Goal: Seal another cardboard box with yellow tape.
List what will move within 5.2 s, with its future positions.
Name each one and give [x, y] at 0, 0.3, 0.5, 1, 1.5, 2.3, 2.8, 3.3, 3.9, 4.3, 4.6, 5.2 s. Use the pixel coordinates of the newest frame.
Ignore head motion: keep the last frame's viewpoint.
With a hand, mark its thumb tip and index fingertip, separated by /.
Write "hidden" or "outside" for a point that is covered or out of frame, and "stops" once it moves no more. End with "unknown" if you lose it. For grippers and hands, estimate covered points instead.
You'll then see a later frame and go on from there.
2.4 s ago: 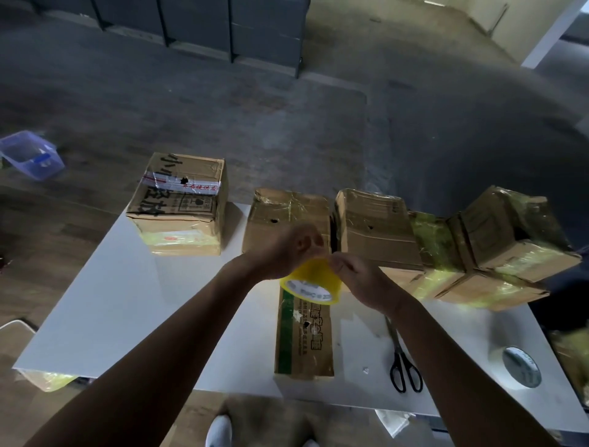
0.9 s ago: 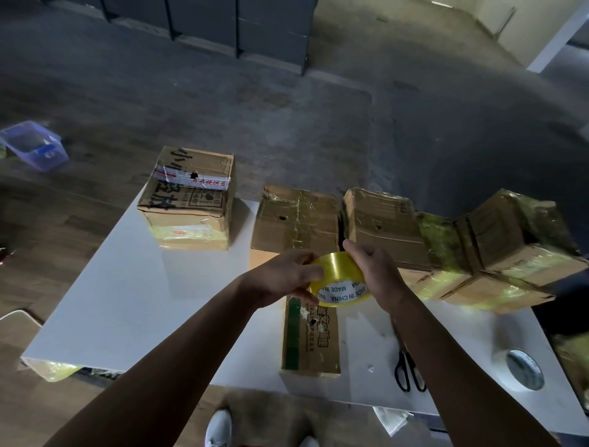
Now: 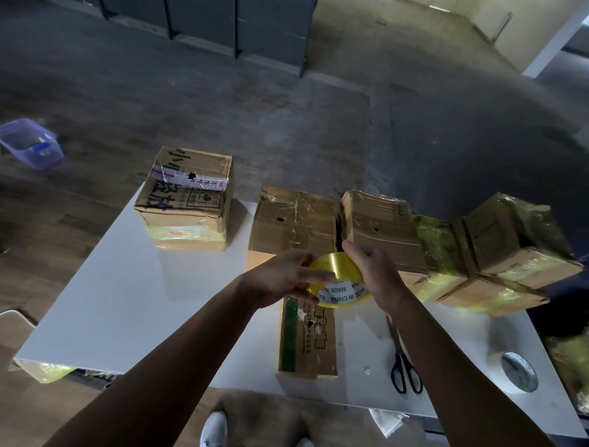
yellow tape roll: [338, 279] [340, 276] [339, 273] [338, 273] [339, 274] [340, 279] [348, 276] [347, 273] [350, 273] [355, 274] [354, 275] [352, 271]
left hand: [333, 277]/[329, 272] [328, 272]/[319, 259] [324, 270]/[321, 273] [316, 269]/[316, 274] [319, 275]/[315, 281] [326, 275]/[323, 284] [339, 252]/[329, 272] [332, 255]/[327, 264] [336, 262]/[333, 271] [337, 258]/[332, 269] [339, 245]/[334, 267] [340, 245]/[335, 251]
right hand: [342, 240]/[348, 269] [347, 241]/[355, 268] [347, 241]/[352, 269] [346, 241]/[350, 268] [345, 245]/[351, 270] [347, 248]/[355, 275] [355, 244]/[365, 269] [355, 241]/[359, 268] [358, 241]/[364, 268] [364, 239]/[371, 267] [362, 241]/[373, 269] [358, 238]/[358, 262]

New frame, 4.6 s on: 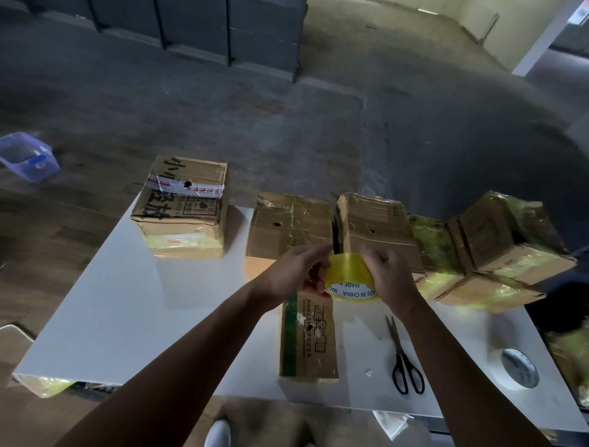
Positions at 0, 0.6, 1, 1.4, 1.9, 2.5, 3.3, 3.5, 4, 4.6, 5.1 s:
yellow tape roll: [351, 277] [348, 273] [348, 272] [347, 269] [334, 268] [334, 268] [332, 271] [331, 275] [315, 313] [322, 314] [313, 319]
left hand: [334, 248]/[330, 270] [335, 248]/[331, 254] [331, 247]/[329, 257] [310, 239]/[320, 256] [328, 280]/[332, 249] [303, 267]/[307, 278] [310, 265]/[312, 272] [307, 270]/[310, 276] [294, 307]/[297, 317] [295, 305]/[296, 321] [270, 304]/[271, 321]
right hand: [357, 243]/[368, 271] [353, 240]/[354, 265] [355, 240]/[360, 267] [361, 238]/[367, 267] [349, 254]/[350, 240] [341, 270]/[344, 259] [340, 278]/[343, 261] [337, 282]/[342, 263] [327, 313]/[329, 298] [315, 326]/[314, 292] [306, 336]/[304, 301]

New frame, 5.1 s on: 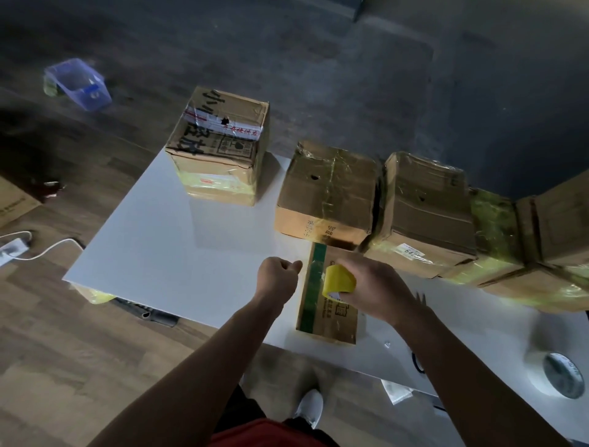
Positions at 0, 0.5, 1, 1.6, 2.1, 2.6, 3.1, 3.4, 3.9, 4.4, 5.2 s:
yellow tape roll: [340, 282] [330, 283] [332, 285] [338, 285] [367, 287] [371, 288] [380, 296] [378, 297] [378, 297] [358, 273] [342, 283]
small cardboard box with green stripe: [328, 299] [328, 299] [325, 300] [337, 303] [341, 291] [343, 292] [347, 290] [346, 289] [347, 291] [336, 285] [313, 273]
left hand: [297, 260]/[295, 276] [298, 271]/[298, 283] [302, 277]/[306, 289] [311, 282]/[307, 284] [310, 276]/[310, 284] [327, 280]/[309, 284] [349, 309]/[343, 285] [360, 314]/[352, 286] [377, 326]/[336, 276] [341, 300]/[312, 266] [295, 286]/[306, 258]
right hand: [330, 297]/[333, 262] [319, 289]/[325, 263] [326, 299]/[322, 265] [341, 298]/[339, 266] [372, 298]/[374, 273] [370, 301]/[374, 273] [373, 306]/[377, 281] [372, 306]/[376, 280] [373, 305]/[376, 281] [356, 286]/[355, 253] [338, 289]/[339, 261]

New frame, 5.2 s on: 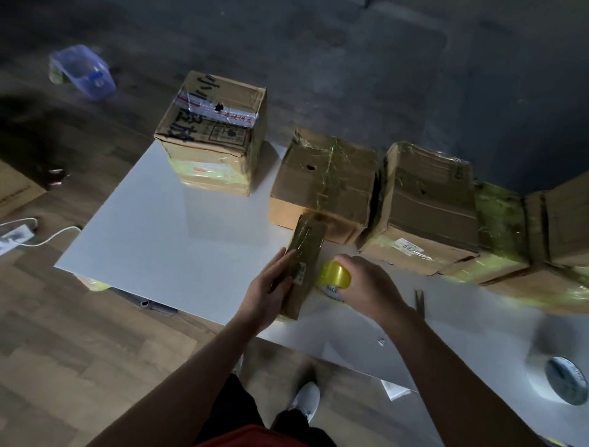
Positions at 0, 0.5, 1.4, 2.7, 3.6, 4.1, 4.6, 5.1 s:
yellow tape roll: [335, 278] [322, 272] [304, 267] [343, 287] [308, 249] [299, 245] [324, 264] [300, 263]
small cardboard box with green stripe: [301, 266] [298, 253] [287, 280] [283, 273] [271, 256] [266, 246] [273, 247] [277, 274]
left hand: [286, 279]/[297, 251] [312, 258]/[288, 234] [275, 253]/[270, 255] [298, 281]/[275, 245] [267, 276]/[264, 242] [287, 267]/[260, 232] [281, 268]/[268, 237] [255, 271]/[256, 251]
right hand: [331, 284]/[333, 255] [313, 271]/[320, 260] [309, 281]/[317, 252] [346, 297]/[353, 281] [313, 257]/[313, 222] [301, 251]/[300, 213] [328, 275]/[322, 241] [301, 274]/[300, 237]

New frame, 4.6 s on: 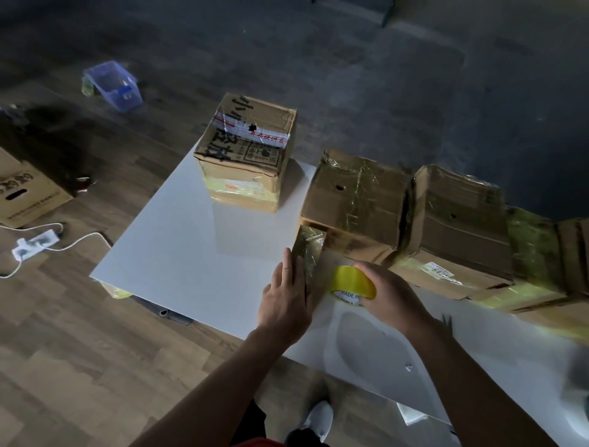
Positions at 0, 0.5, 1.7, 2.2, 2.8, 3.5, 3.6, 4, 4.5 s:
yellow tape roll: [352, 285] [329, 283] [349, 307] [348, 309] [336, 303] [339, 307] [341, 308] [315, 323] [288, 326]
small cardboard box with green stripe: [304, 267] [305, 293] [298, 288] [294, 286] [295, 286] [295, 286] [295, 286] [286, 279] [293, 275]
black-handled scissors: [447, 327] [447, 327] [447, 327] [447, 327] [525, 387] [482, 363] [443, 351] [391, 343] [352, 350]
left hand: [310, 288]/[297, 256] [283, 290]/[284, 269] [328, 326]/[311, 278] [317, 318]/[312, 276] [366, 344]/[385, 316] [331, 311]/[338, 328] [327, 300]/[334, 310] [310, 305]/[308, 310] [291, 304]/[274, 295]
right hand: [357, 297]/[351, 262] [330, 295]/[329, 258] [348, 316]/[353, 282] [381, 325]/[386, 305] [453, 375]/[460, 363] [390, 333]/[381, 314] [385, 321]/[372, 302] [374, 305]/[359, 294] [364, 316]/[363, 317]

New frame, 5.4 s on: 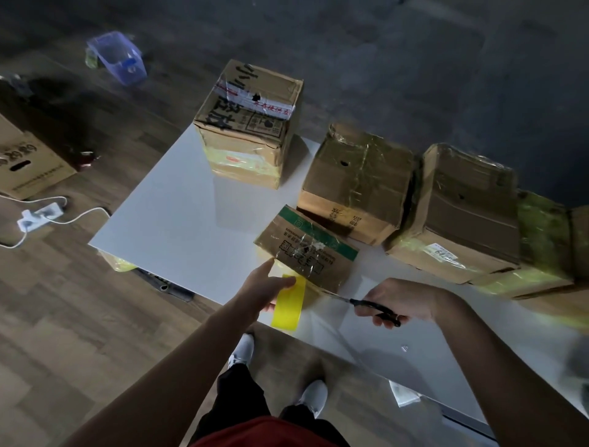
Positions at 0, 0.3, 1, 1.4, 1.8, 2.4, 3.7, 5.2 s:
yellow tape roll: [288, 302] [295, 307] [285, 301] [282, 302] [282, 303] [282, 303] [319, 315] [419, 325]
small cardboard box with green stripe: [306, 250] [310, 245] [313, 252] [314, 252] [314, 253] [315, 252] stops
black-handled scissors: [355, 302] [365, 293] [349, 305] [331, 300] [324, 298] [327, 296] [364, 293] [458, 324]
left hand: [292, 279]/[274, 256] [302, 282]/[279, 258] [296, 282]/[279, 252] [297, 288]/[281, 258] [297, 289]/[280, 257] [297, 290]/[281, 257] [318, 296]/[321, 290] [392, 291]/[399, 290]
right hand: [355, 311]/[360, 320] [368, 302]/[371, 310] [349, 311]/[347, 319] [329, 306]/[327, 311] [317, 304]/[323, 310] [323, 306]/[329, 304] [349, 314]/[353, 299] [465, 324]/[463, 318]

